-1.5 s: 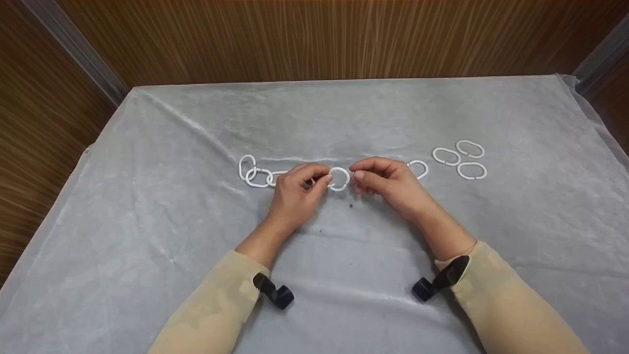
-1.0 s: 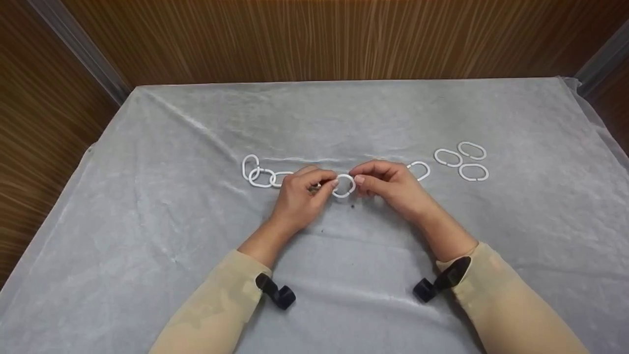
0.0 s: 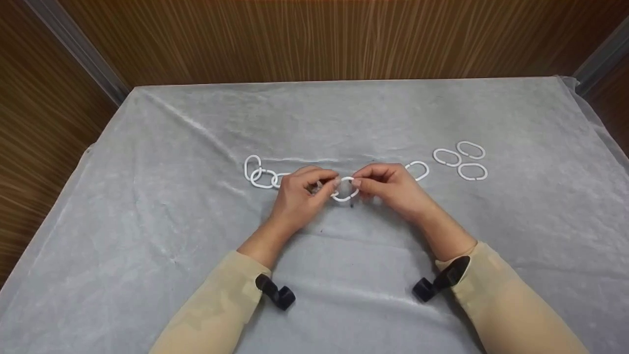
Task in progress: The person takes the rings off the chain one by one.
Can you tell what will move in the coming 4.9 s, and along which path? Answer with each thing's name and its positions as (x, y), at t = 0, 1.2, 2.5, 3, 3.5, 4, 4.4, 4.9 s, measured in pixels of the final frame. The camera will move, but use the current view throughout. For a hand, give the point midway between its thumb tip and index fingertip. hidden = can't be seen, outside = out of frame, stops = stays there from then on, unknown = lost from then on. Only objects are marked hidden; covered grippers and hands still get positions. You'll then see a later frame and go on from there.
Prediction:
white plastic oval ring: (346, 189) (354, 170) (353, 171) (351, 168) stops
right hand: (358, 181) (369, 164) (368, 165) stops

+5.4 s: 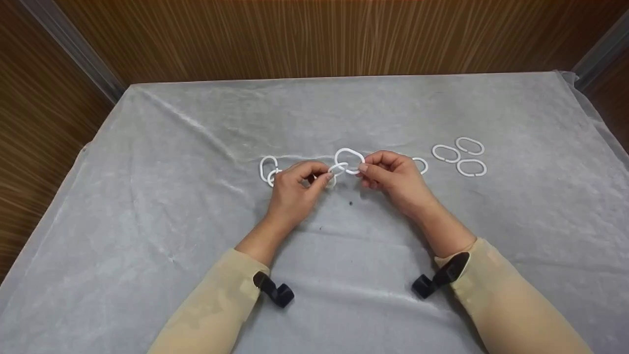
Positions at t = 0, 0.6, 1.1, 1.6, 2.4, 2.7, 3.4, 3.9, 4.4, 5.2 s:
white plastic oval ring: (350, 161) (351, 160) (351, 160) (352, 160) (352, 159) (353, 157) (361, 148) (396, 127) (417, 125) (410, 136)
right hand: (366, 166) (367, 166) (367, 166) (368, 165) (368, 164) (369, 162) (379, 153) (413, 124) (433, 120) (427, 130)

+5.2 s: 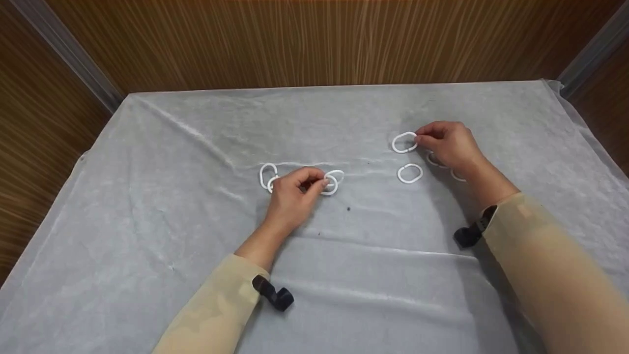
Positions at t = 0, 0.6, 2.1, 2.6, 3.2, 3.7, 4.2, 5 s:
white plastic oval ring: (333, 177) (334, 177) (334, 179) (338, 183) (339, 193) (338, 194) (338, 194) (343, 179)
right hand: (421, 137) (422, 133) (355, 174) (354, 174) (352, 181) (350, 185) (352, 185) (360, 175)

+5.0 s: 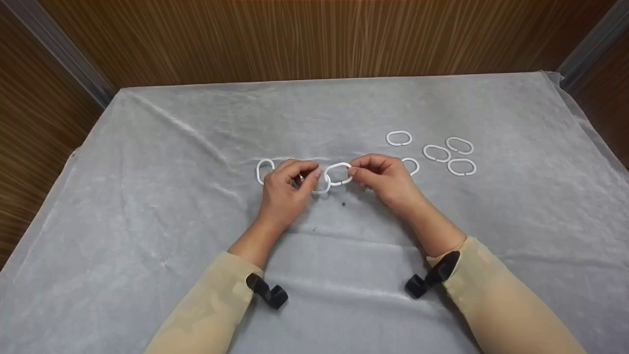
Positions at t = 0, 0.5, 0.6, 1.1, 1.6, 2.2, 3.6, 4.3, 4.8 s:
white plastic ring chain: (268, 173) (271, 176) (271, 176) (273, 177) (274, 177) (274, 175) (283, 171) stops
white plastic oval ring: (338, 174) (341, 170) (341, 170) (341, 169) (341, 169) (341, 168) (340, 164) stops
left hand: (325, 166) (332, 179) (333, 181) (336, 184) (337, 185) (334, 183) stops

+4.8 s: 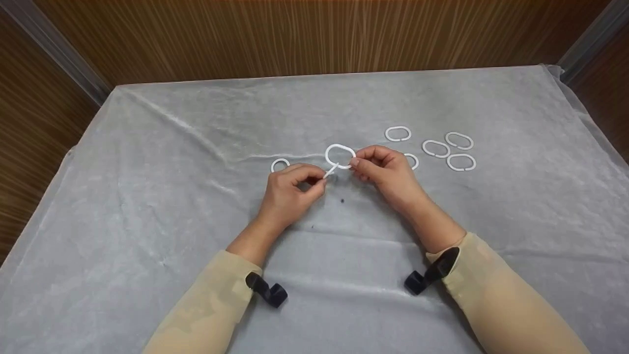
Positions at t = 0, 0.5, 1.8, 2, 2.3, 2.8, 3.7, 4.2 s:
white plastic oval ring: (340, 156) (341, 155) (342, 155) (342, 155) (342, 155) (344, 151) (357, 143) (360, 141)
right hand: (357, 161) (358, 159) (359, 160) (359, 160) (359, 160) (362, 155) (373, 145) (377, 137)

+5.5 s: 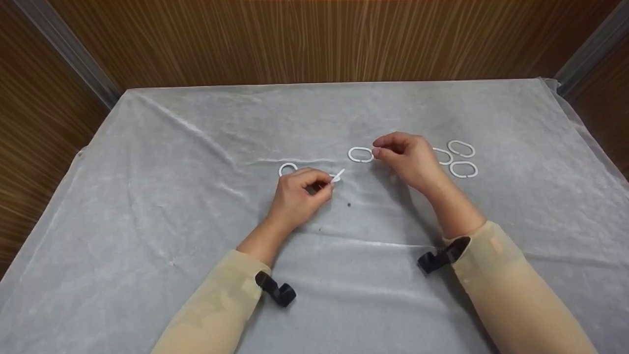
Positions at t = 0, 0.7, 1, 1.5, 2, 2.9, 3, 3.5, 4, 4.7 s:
white plastic ring chain: (291, 173) (294, 172) (298, 172) (303, 173) (304, 173) (305, 175) (305, 175) (318, 177) stops
left hand: (337, 182) (339, 181) (342, 182) (345, 185) (348, 188) (348, 192) (349, 192) (337, 179) (332, 176) (323, 176)
right hand: (379, 148) (362, 169) (359, 172) (355, 176) (355, 178) (356, 176) (356, 176) (358, 175) (360, 174) (363, 171)

